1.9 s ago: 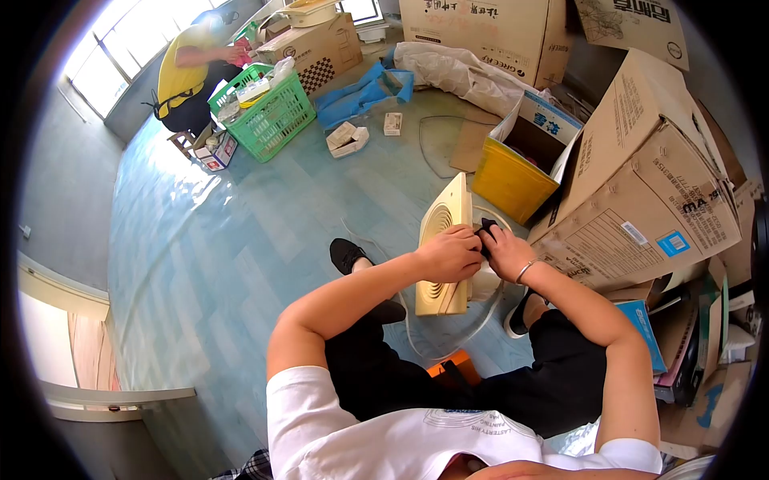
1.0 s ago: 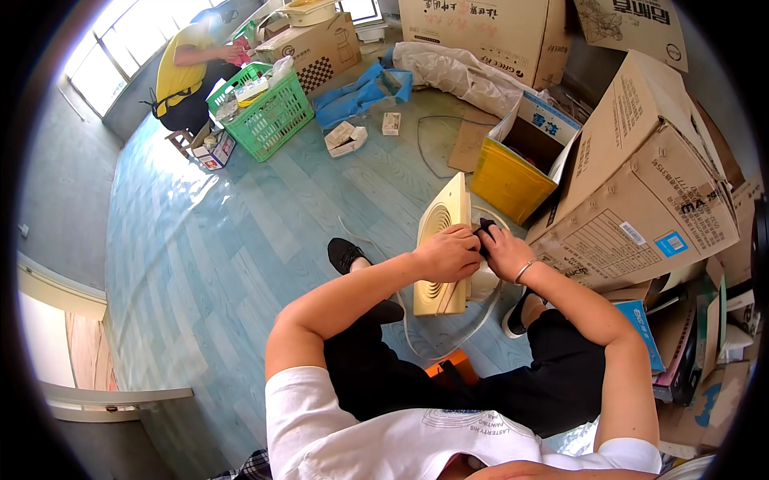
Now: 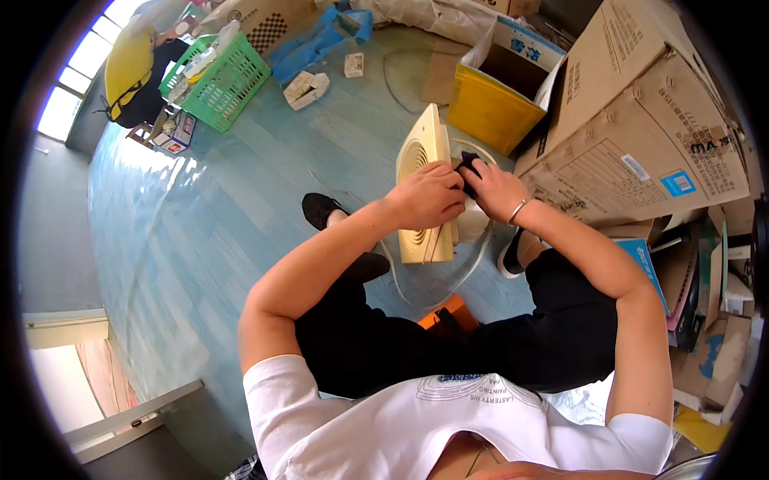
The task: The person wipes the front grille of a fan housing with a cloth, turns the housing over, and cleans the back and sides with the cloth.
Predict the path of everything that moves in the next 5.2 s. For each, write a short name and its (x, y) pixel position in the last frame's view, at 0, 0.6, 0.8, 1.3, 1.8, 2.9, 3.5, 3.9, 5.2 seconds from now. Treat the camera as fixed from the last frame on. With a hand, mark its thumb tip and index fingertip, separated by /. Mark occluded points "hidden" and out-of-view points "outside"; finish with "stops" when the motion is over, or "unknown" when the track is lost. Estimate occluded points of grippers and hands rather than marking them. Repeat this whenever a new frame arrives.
dark purple cloth: (469, 167) (481, 160) (451, 163) (444, 209) (464, 186) stops
left hand: (459, 209)/(458, 202) (389, 158)/(396, 154) (417, 179)/(422, 177) (403, 175)/(409, 173) (408, 177)/(414, 173) (406, 188)/(428, 187) (410, 193)/(430, 194) (408, 192)/(430, 190) (428, 186)/(432, 189)
right hand: (475, 191)/(463, 173) (485, 151)/(473, 134) (464, 161)/(438, 148) (463, 225)/(442, 232) (475, 173)/(446, 150) (477, 182)/(453, 156) stops

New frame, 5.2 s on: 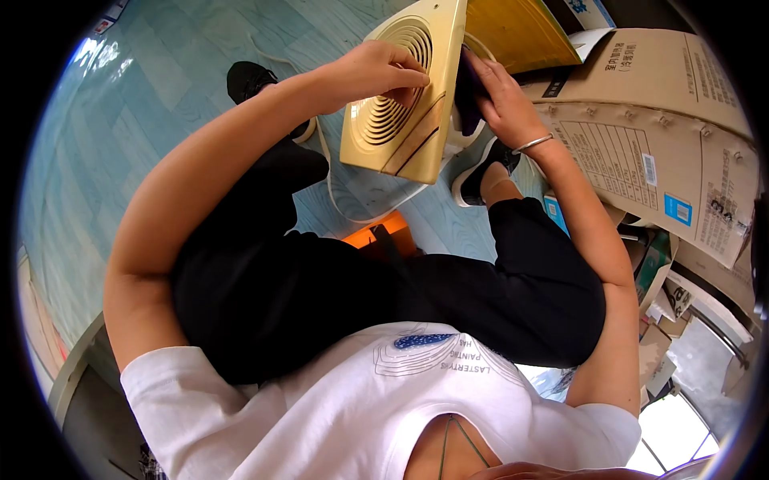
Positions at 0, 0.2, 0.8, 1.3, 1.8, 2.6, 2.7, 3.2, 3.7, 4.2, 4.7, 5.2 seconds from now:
cream exhaust fan housing: (417, 94) (418, 93) (416, 94) (421, 90) (444, 91) (470, 90) (470, 91) (478, 101) (474, 102) (472, 100) (471, 93) (469, 93)
dark purple cloth: (467, 92) (468, 92) (468, 93) (472, 96) (467, 95) (482, 99) (479, 103) (482, 116) (458, 75) (467, 65) (469, 115) (461, 156)
left hand: (426, 77)/(424, 83) (426, 79)/(423, 82) (425, 80)/(421, 82) (440, 69)/(462, 51) (445, 90)/(466, 86) (454, 81)/(466, 84) (455, 80)/(467, 84) (457, 81)/(469, 86) (458, 78)/(469, 84) (453, 72)/(483, 50) stops
right hand: (480, 94)/(465, 51) (481, 94)/(466, 51) (480, 94)/(466, 51) (483, 99)/(460, 58) (476, 100)/(465, 54) (471, 130)/(462, 102) (467, 140)/(455, 116) (493, 108)/(486, 82) (470, 78)/(463, 68) (482, 57)/(468, 47) (450, 156)/(449, 131) (473, 164)/(459, 146)

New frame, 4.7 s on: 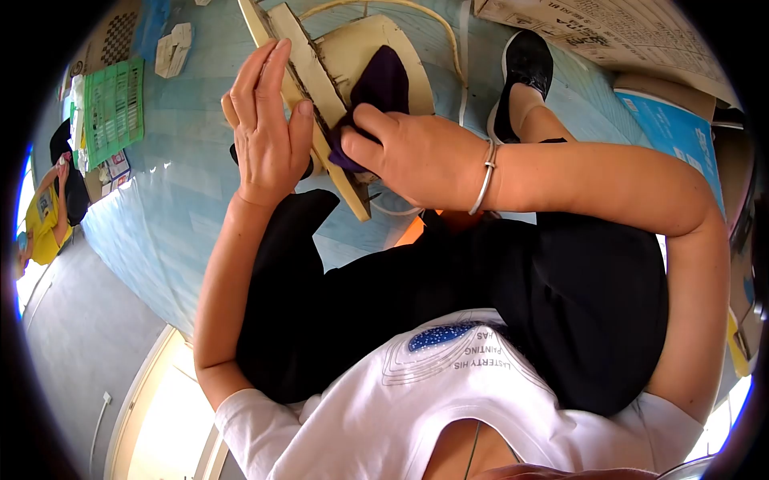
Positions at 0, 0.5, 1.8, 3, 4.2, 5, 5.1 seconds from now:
cream exhaust fan housing: (336, 94) (336, 96) (335, 96) (324, 113) (341, 93) (334, 114) (336, 110)
dark purple cloth: (374, 102) (390, 160) (411, 84) (351, 70) (435, 183) (374, 58) (372, 46)
left hand: (299, 99)/(288, 46) (301, 99)/(290, 45) (299, 97)/(311, 50) (300, 99)/(293, 41) (300, 96)/(313, 52) stops
right hand: (382, 166)/(357, 145) (413, 157)/(382, 149) (385, 25)/(396, 17) (365, 67)/(332, 56) (431, 153)/(429, 156) (346, 26)/(339, 8) (356, 15)/(369, 7)

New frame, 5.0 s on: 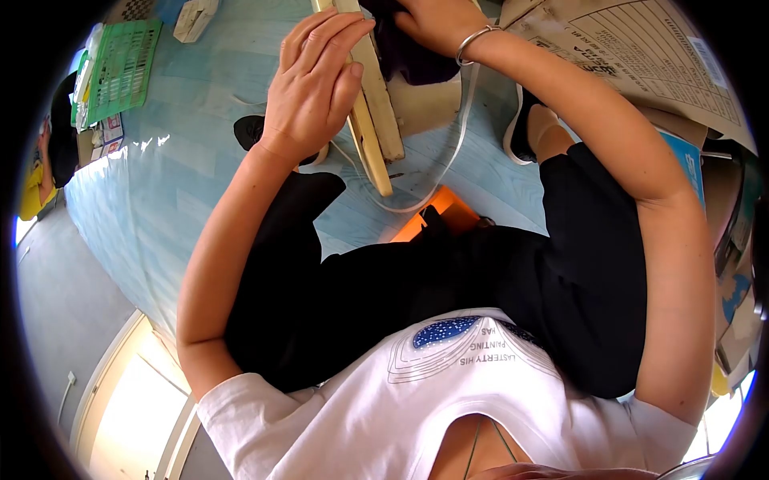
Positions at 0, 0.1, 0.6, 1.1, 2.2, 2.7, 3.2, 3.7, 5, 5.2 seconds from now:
cream exhaust fan housing: (382, 84) (383, 81) (384, 73) (379, 79) (379, 74) stops
dark purple cloth: (411, 50) (407, 41) (403, 27) (417, 45) (425, 70) (430, 87) (425, 84) (421, 70) (417, 89) (407, 47)
left hand: (354, 62)/(373, 23) (351, 62)/(370, 25) (359, 61)/(370, 29) (357, 61)/(372, 19) (352, 62)/(371, 19) (351, 63)/(373, 19) (352, 58)/(370, 19) (352, 59)/(369, 25) (352, 62)/(343, 6) (351, 61)/(342, 5)
right hand: (393, 15)/outside (400, 8)/(411, 5) (406, 16)/(398, 3) (414, 95)/(400, 73) (423, 68)/(415, 41) (429, 130)/(420, 129) (435, 121)/(419, 126) (426, 65)/(409, 50) (403, 59)/(383, 38) outside

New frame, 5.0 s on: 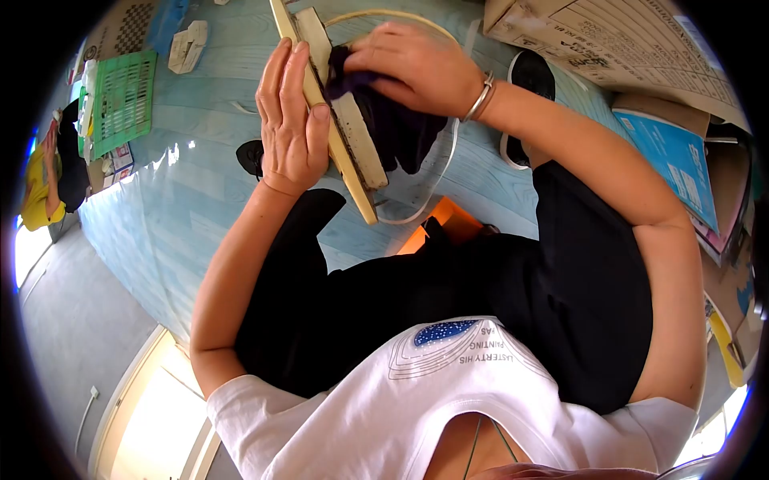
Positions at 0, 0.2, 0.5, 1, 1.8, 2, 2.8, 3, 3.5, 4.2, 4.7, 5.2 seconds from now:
cream exhaust fan housing: (351, 110) (351, 104) (351, 106) (354, 99) (350, 105) (348, 107) (299, 136) (291, 132) (275, 127) (275, 127) (275, 127) (323, 122)
dark purple cloth: (394, 114) (379, 74) (364, 71) (381, 180) (406, 110) (403, 112) (393, 108) (391, 109) (374, 73) (292, 30) (376, 118) (372, 75)
left hand: (322, 103)/(304, 47) (321, 102)/(303, 46) (320, 103)/(301, 46) (322, 102)/(306, 44) (322, 102)/(307, 44) (324, 99)/(307, 43) outside outside (360, 298)/(355, 269) (379, 261)/(373, 238) (327, 193)/(325, 184) (304, 131)/(308, 109)
right hand: (377, 85)/(353, 69) (333, 25)/(323, 10) (319, 35)/(311, 23) (407, 198)/(397, 189) (390, 88)/(370, 43) (396, 104)/(373, 58) (391, 99)/(358, 59) (386, 97)/(357, 59) (368, 54)/(357, 32) (263, 36)/(255, 23) (358, 113)/(356, 95) (350, 55)/(346, 37)

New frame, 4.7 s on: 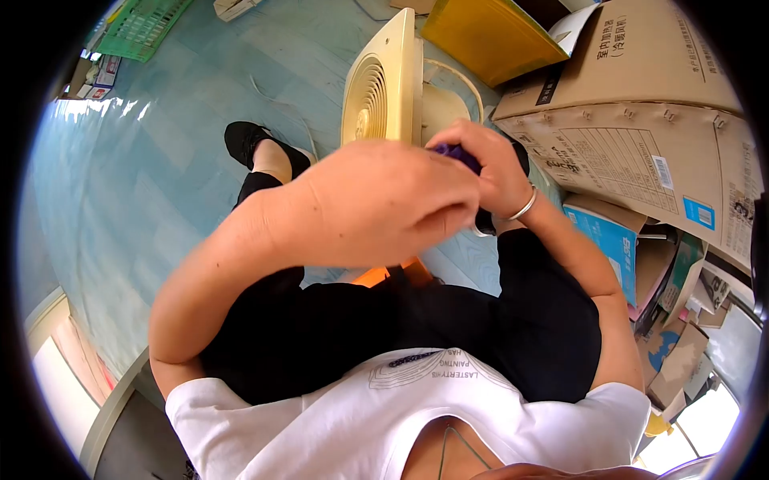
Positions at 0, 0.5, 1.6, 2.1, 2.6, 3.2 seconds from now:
cream exhaust fan housing: (396, 108) (405, 138) (402, 146) (405, 150) (407, 145) (433, 141)
dark purple cloth: (457, 157) (441, 120) (470, 163) (445, 224) (449, 182) (451, 180)
left hand: (446, 196)/(441, 188) (389, 136)/(402, 120) (386, 130)/(409, 104) (396, 135)/(419, 113) (386, 132)/(411, 104) (394, 193)/(415, 162)
right hand: (448, 147)/(446, 132) (436, 96)/(438, 81) (452, 161)/(458, 145) (439, 226)/(440, 213) (443, 176)/(446, 162) (442, 173)/(445, 162)

